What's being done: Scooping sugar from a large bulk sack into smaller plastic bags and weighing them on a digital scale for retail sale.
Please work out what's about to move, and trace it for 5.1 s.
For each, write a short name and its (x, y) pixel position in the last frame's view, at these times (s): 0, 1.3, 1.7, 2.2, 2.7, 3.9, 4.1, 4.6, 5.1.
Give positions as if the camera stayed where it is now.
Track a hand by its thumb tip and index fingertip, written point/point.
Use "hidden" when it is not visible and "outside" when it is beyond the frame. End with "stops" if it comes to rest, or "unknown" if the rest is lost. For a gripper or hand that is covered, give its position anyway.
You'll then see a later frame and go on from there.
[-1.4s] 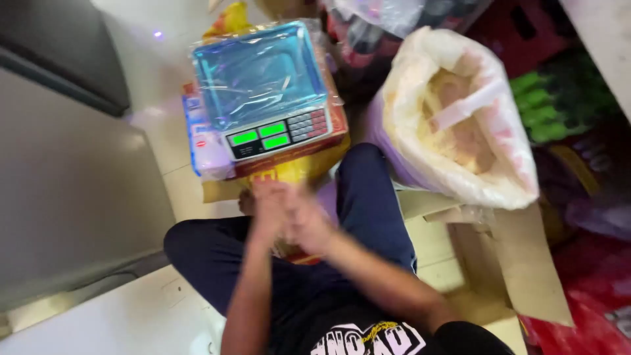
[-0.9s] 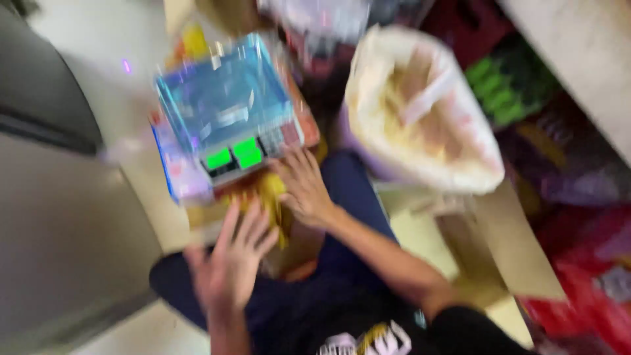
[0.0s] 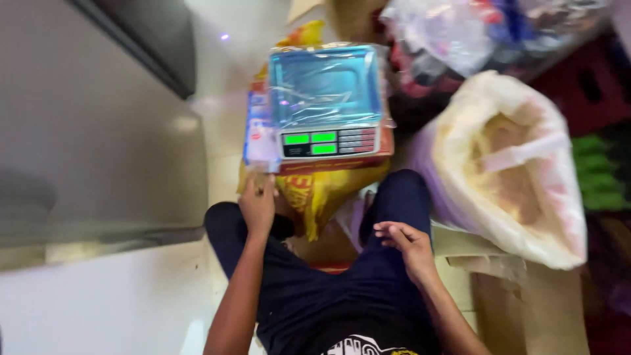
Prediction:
blue and white pack of plastic bags: (260, 130) (249, 138) (250, 136) stops
small clear plastic bag: hidden (269, 175) (270, 179) (271, 189) (283, 219) (284, 290) (333, 269) (343, 212) (335, 195)
left hand: (272, 182)/(261, 168) (248, 153)/(248, 156) (254, 156)/(240, 149) (259, 161)/(234, 145) (262, 160)/(242, 149) (225, 169)/(207, 168) (271, 204)/(288, 197) (250, 219)/(284, 190) (361, 213)/(351, 203)
right hand: (391, 228)/(381, 224) (277, 172)/(280, 176) (280, 177)/(280, 177) (281, 198)/(283, 195) (309, 259)/(308, 258) (386, 330)/(374, 316) (387, 235)/(383, 232) (394, 184)/(391, 173) (356, 198)/(360, 202)

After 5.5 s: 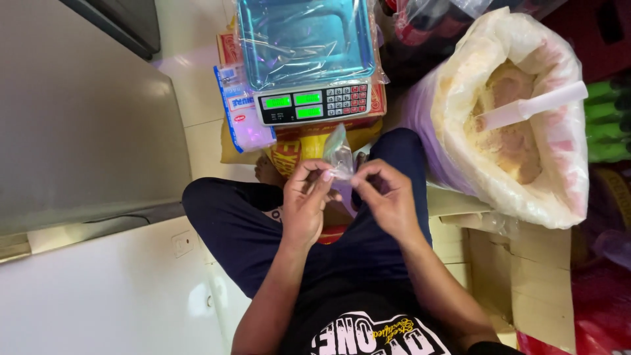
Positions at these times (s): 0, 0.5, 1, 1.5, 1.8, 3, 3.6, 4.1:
small clear plastic bag: (339, 161) (346, 161) (325, 168) (322, 159) (326, 157) (343, 179) (355, 183) (376, 202)
left hand: (329, 172)/(330, 166) (345, 176)/(336, 157) (333, 181)/(318, 153) (318, 171)/(310, 155) (314, 173)/(305, 156) (335, 214)/(313, 174) (356, 229)/(354, 207) (382, 239)/(381, 230)
right hand: (350, 180)/(354, 180) (365, 171)/(363, 158) (352, 165)/(357, 159) (343, 162)/(346, 154) (338, 174)/(339, 165) (368, 209)/(374, 203) (379, 210)/(377, 200) (400, 219)/(396, 214)

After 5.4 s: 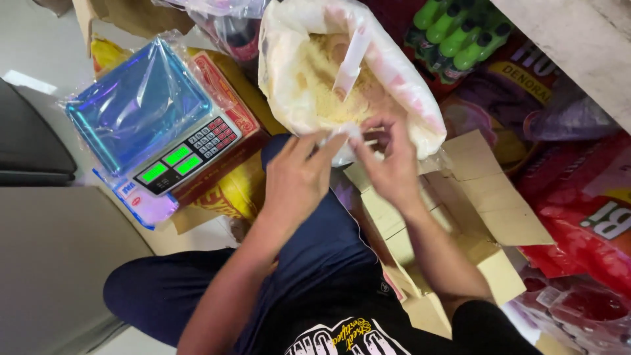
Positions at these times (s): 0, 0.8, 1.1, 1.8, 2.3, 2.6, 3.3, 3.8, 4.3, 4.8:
small clear plastic bag: (343, 141) (335, 82) (336, 85) (322, 67) (313, 45) (319, 36) (326, 40) (326, 37) (323, 39) (322, 33)
white plastic scoop: (350, 67) (350, 67) (350, 67) (352, 64) (355, 94) (371, 91) (332, 120) (335, 101) (362, 103) (351, 93)
left hand: (329, 151)/(344, 141) (317, 101)/(335, 101) (323, 96)/(334, 90) (303, 77)/(313, 66) (288, 55)/(296, 34) (291, 52)/(301, 31) (298, 56)/(308, 33) (301, 55)/(307, 33) (294, 52)/(307, 30) (295, 49)/(305, 23)
right hand: (351, 141)/(365, 128) (347, 90)/(352, 80) (347, 94)/(351, 82) (366, 65)/(357, 56) (373, 96)/(377, 83) (390, 99)/(394, 94) (367, 125)/(362, 112) (348, 108)/(358, 99) (383, 113)/(385, 95) (355, 79)/(357, 73)

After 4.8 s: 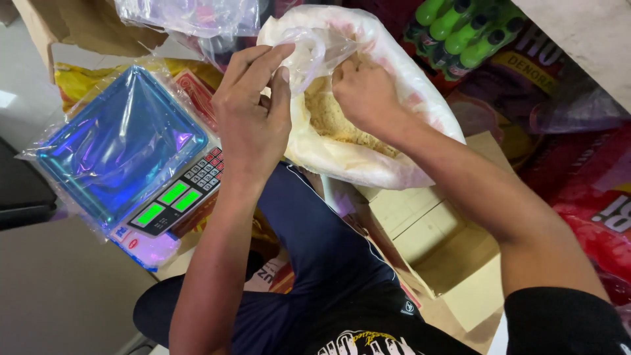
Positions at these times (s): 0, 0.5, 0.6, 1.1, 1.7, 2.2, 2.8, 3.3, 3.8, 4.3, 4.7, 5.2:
small clear plastic bag: (314, 55) (306, 51) (308, 56) (328, 77) (333, 78) (329, 86) (339, 96) (348, 94) (343, 94) (336, 84) (339, 96) (347, 104)
white plastic scoop: (345, 94) (331, 85) (328, 83) (372, 113) (353, 121) (344, 121) (359, 120) (359, 120) (359, 120) (359, 120) hidden hidden
left hand: (284, 75)/(292, 47) (282, 74)/(287, 46) (286, 77)/(291, 50) (309, 88)/(320, 72) (314, 90)/(324, 72) (314, 94)/(326, 85) (316, 102)/(336, 94) (331, 102)/(349, 91) (317, 107)/(328, 98) (325, 115)/(335, 100) (331, 123)/(343, 115) (332, 115)/(341, 85)
right hand: (350, 80)/(352, 72) (347, 73)/(351, 71) (356, 87)/(360, 87) (403, 117)/(410, 109) (372, 127)/(382, 110) (364, 127)/(367, 114) (383, 122)/(385, 118) (375, 96)/(372, 89) (363, 90)/(367, 74) (350, 88)/(357, 82) (357, 105)/(359, 92) (355, 113)/(358, 93)

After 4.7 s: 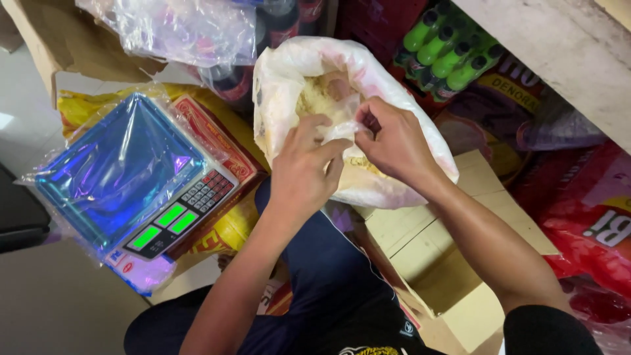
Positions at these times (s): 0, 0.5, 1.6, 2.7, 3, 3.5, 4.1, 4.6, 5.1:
small clear plastic bag: (342, 128) (350, 136) (334, 113) (339, 112) (341, 122) (347, 122) stops
white plastic scoop: hidden hidden (351, 143) (399, 155) (409, 149) (395, 143) stops
left hand: (335, 153)/(346, 145) (336, 146)/(344, 120) (311, 127)/(331, 110) (322, 128)/(338, 109) (329, 137)/(333, 99) (346, 142)/(345, 99) (346, 138)/(348, 100) (356, 139)/(358, 103) (350, 138)/(348, 102)
right hand: (358, 137)/(361, 125) (358, 144)/(360, 126) (376, 152)/(378, 141) (430, 176)/(429, 153) (450, 173)/(447, 147) (422, 163)/(429, 142) (428, 162)/(430, 140) (428, 155)/(422, 131) (434, 154)/(427, 129)

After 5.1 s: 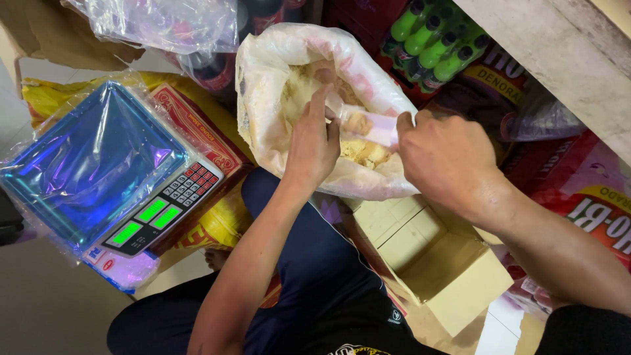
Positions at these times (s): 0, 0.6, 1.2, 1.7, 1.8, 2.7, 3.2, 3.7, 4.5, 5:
small clear plastic bag: (335, 106) (333, 109) (319, 103) (339, 103) (340, 103) (323, 89) (323, 86) (326, 94) (328, 101) (330, 95)
white plastic scoop: (379, 129) (373, 126) (352, 110) (402, 106) (405, 109) (349, 129) (332, 132) (391, 141) (374, 113) (356, 103)
left hand: (334, 125)/(331, 87) (338, 117)/(334, 91) (321, 107)/(320, 76) (318, 109)/(332, 100) (324, 108)/(335, 101) (306, 94)/(318, 75) (305, 97)/(323, 78) (312, 103)/(319, 70) (321, 116)/(332, 91) (324, 118)/(340, 93)
right hand: (419, 141)/(412, 116) (409, 138)/(405, 118) (390, 116)/(387, 102) (436, 128)/(456, 101) (438, 130)/(460, 108) (379, 131)/(380, 118) (354, 144)/(358, 126) (422, 157)/(422, 131) (405, 124)/(408, 101) (389, 105)/(385, 84)

